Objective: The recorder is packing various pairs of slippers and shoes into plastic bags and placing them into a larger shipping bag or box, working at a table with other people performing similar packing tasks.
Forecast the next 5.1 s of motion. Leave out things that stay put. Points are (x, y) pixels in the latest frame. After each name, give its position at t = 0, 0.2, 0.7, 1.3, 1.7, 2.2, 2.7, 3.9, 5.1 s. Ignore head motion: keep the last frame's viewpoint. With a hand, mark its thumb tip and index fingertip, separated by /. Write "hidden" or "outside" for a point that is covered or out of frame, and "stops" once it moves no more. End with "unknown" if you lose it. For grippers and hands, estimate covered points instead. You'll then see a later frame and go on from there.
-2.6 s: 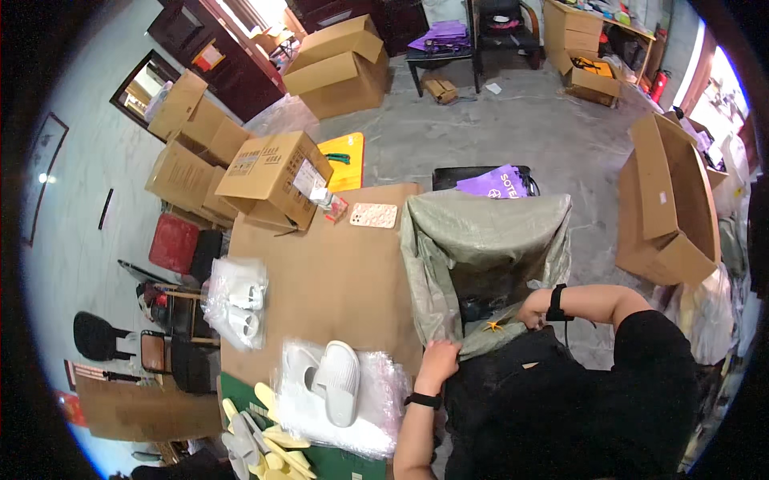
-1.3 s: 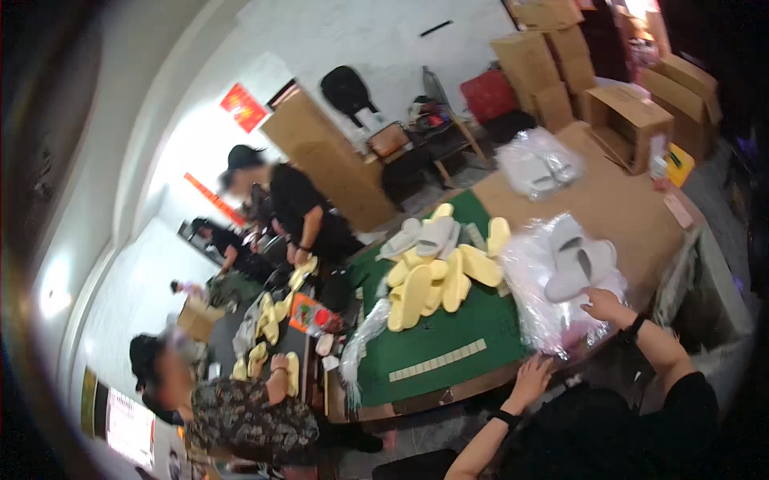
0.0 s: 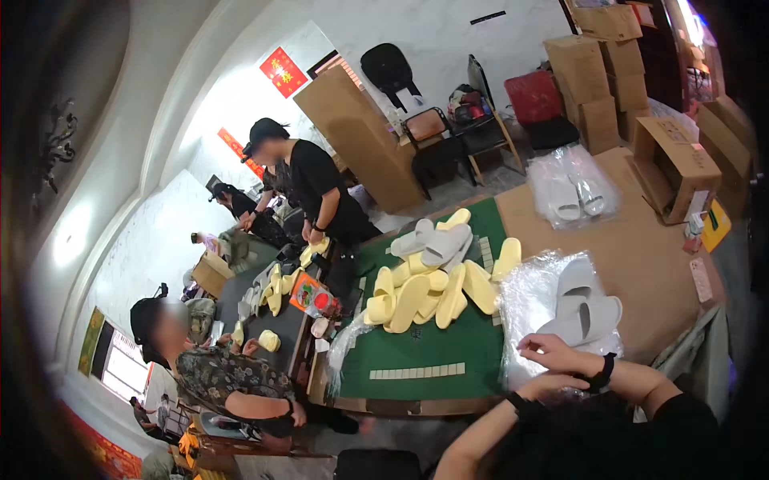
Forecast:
left hand: (581, 385)/(582, 381) (568, 366)/(568, 353) (542, 367)/(549, 352) (515, 380)/(525, 364) (503, 384)/(515, 368) (501, 375)/(513, 365) (502, 387)/(517, 381) (527, 389)/(537, 374) (538, 364)/(537, 375)
right hand: (523, 354)/(519, 350) (516, 373)/(506, 355) (486, 401)/(467, 377) (459, 390)/(440, 373) (450, 380)/(430, 368) (426, 389)/(420, 377) (429, 428)/(423, 421) (451, 433)/(452, 426) (453, 444)/(452, 438)

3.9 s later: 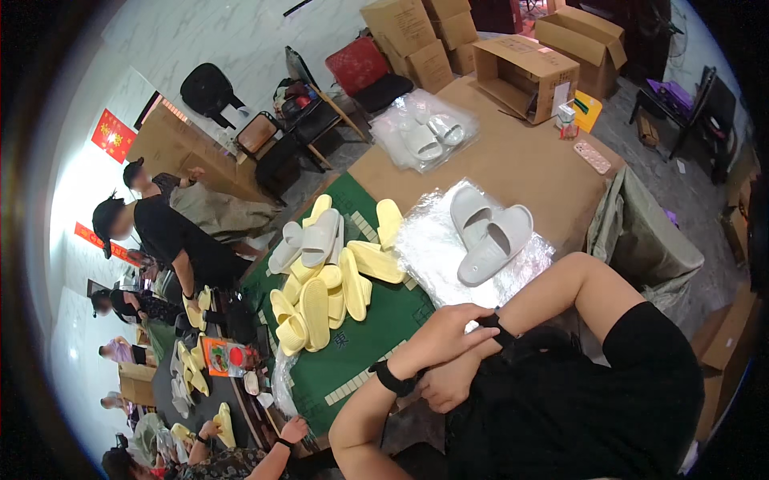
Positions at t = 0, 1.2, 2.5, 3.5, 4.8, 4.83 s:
left hand: (494, 332)/(492, 312) (482, 302)/(488, 313) (500, 333)/(513, 316) (500, 336)/(508, 323) (489, 325)/(502, 306) (490, 327)/(505, 307)
right hand: (448, 413)/(443, 406) (458, 421)/(452, 416) (466, 422)/(464, 414) (462, 415)/(452, 413) (441, 418)/(445, 407) (441, 418)/(443, 406)

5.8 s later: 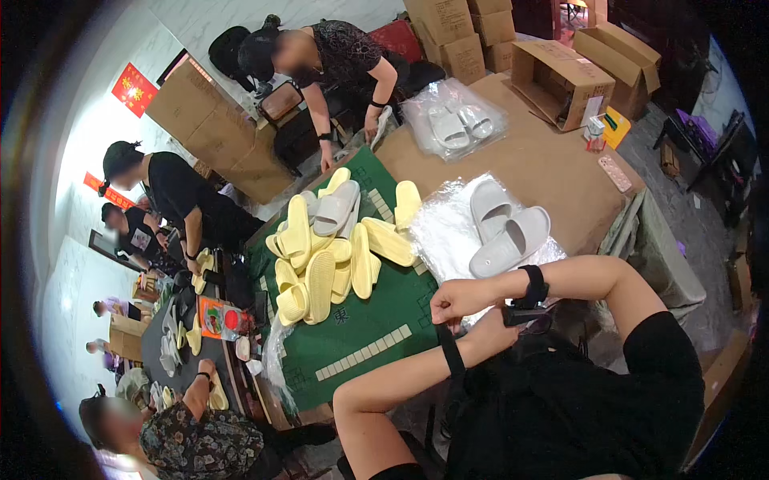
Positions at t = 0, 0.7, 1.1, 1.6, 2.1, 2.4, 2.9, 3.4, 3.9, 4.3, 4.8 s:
left hand: (519, 328)/(529, 311) (513, 348)/(522, 335) (510, 351)/(519, 337) (507, 350)/(516, 337) (505, 346)/(513, 333) (505, 339)/(510, 328) (525, 287)/(528, 270) (497, 268)/(498, 261) (464, 203)/(467, 196) (470, 217)/(472, 204) (471, 251)/(476, 234)
right hand: (434, 325)/(443, 327) (452, 356)/(448, 349) (450, 359)/(439, 358) (455, 360)/(446, 360) (460, 359)/(450, 362) (450, 300)/(440, 296) (464, 334)/(456, 331) (445, 300)/(434, 287) (440, 327)/(420, 291) (448, 329)/(426, 290) (460, 312)/(453, 303)

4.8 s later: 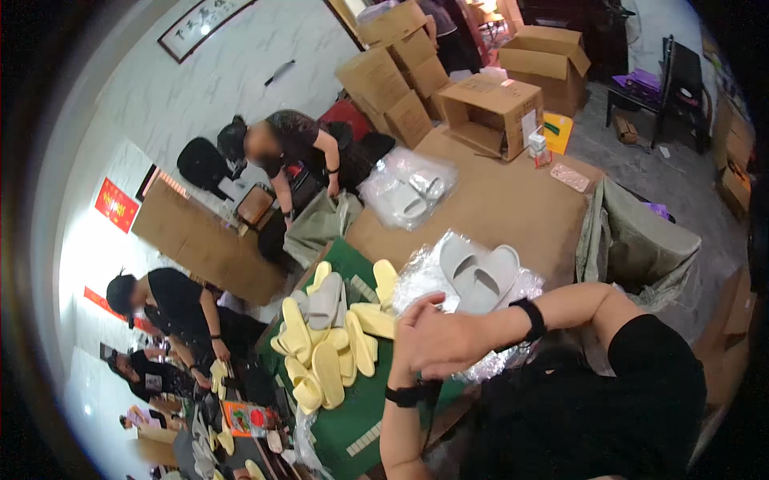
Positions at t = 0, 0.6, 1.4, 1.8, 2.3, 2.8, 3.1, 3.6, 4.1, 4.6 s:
grey slide slipper: (489, 283) (489, 283) (489, 283) (489, 283) (482, 289) (501, 289) (492, 270) (491, 259) stops
left hand: (431, 319)/(433, 303) (500, 347)/(503, 338) (408, 321)/(415, 319) (432, 306)/(434, 298) (480, 350)/(477, 336) (473, 341)/(472, 340) (470, 300)/(468, 295) (559, 310)/(555, 302) (570, 323)/(570, 311) (571, 324)/(571, 313)
right hand: (425, 376)/(418, 370) (448, 453)/(425, 451) (434, 338)/(447, 317) (436, 403)/(427, 374) (498, 304)/(489, 286) (497, 271)/(488, 259) (491, 262)/(486, 256) (484, 329)/(478, 338) (499, 336)/(502, 337) (496, 331)/(496, 334)

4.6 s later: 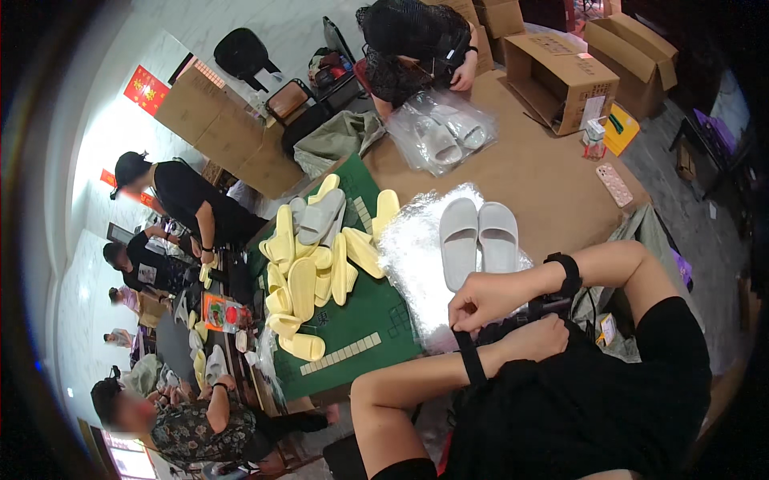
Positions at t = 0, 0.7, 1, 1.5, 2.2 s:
left hand: (546, 348)/(552, 337) (552, 351)/(557, 342) (550, 318)/(551, 311) (461, 240)/(461, 238) (472, 331)/(467, 312)
right hand: (463, 327)/(462, 329) (476, 350)/(465, 348) (465, 298)/(443, 298) (471, 335)/(445, 320) (465, 255)/(471, 245)

